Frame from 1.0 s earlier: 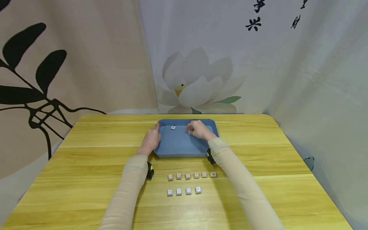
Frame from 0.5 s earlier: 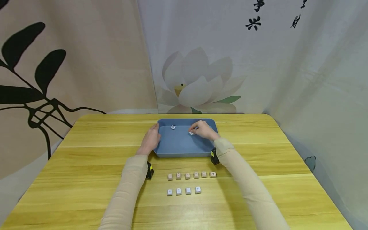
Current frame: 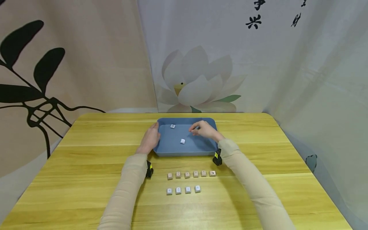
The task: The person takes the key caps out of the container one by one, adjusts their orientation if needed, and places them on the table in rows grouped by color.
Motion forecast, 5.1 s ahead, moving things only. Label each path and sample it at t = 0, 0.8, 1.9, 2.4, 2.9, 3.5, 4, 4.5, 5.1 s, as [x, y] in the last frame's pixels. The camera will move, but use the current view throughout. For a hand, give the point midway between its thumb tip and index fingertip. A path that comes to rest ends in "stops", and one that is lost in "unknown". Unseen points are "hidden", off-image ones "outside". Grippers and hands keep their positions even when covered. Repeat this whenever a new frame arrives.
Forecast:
white key cap: [183, 141] [182, 142] [196, 149] [202, 158] [208, 180] [205, 188] stops
right hand: [186, 131] [177, 143] [190, 149] [197, 159] [204, 180] [201, 188] [201, 166] [178, 134] [169, 129]

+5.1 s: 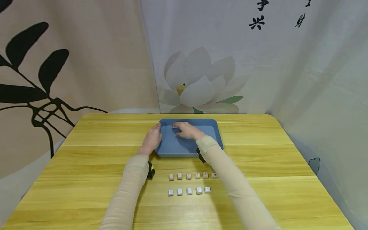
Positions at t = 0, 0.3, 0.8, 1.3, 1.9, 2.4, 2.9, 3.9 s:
white key cap: [174, 127] [179, 130] [185, 133] [189, 133] [194, 135] [201, 141] [209, 155] [217, 182]
right hand: [171, 130] [173, 132] [180, 133] [184, 131] [188, 136] [196, 141] [203, 155] [213, 183]

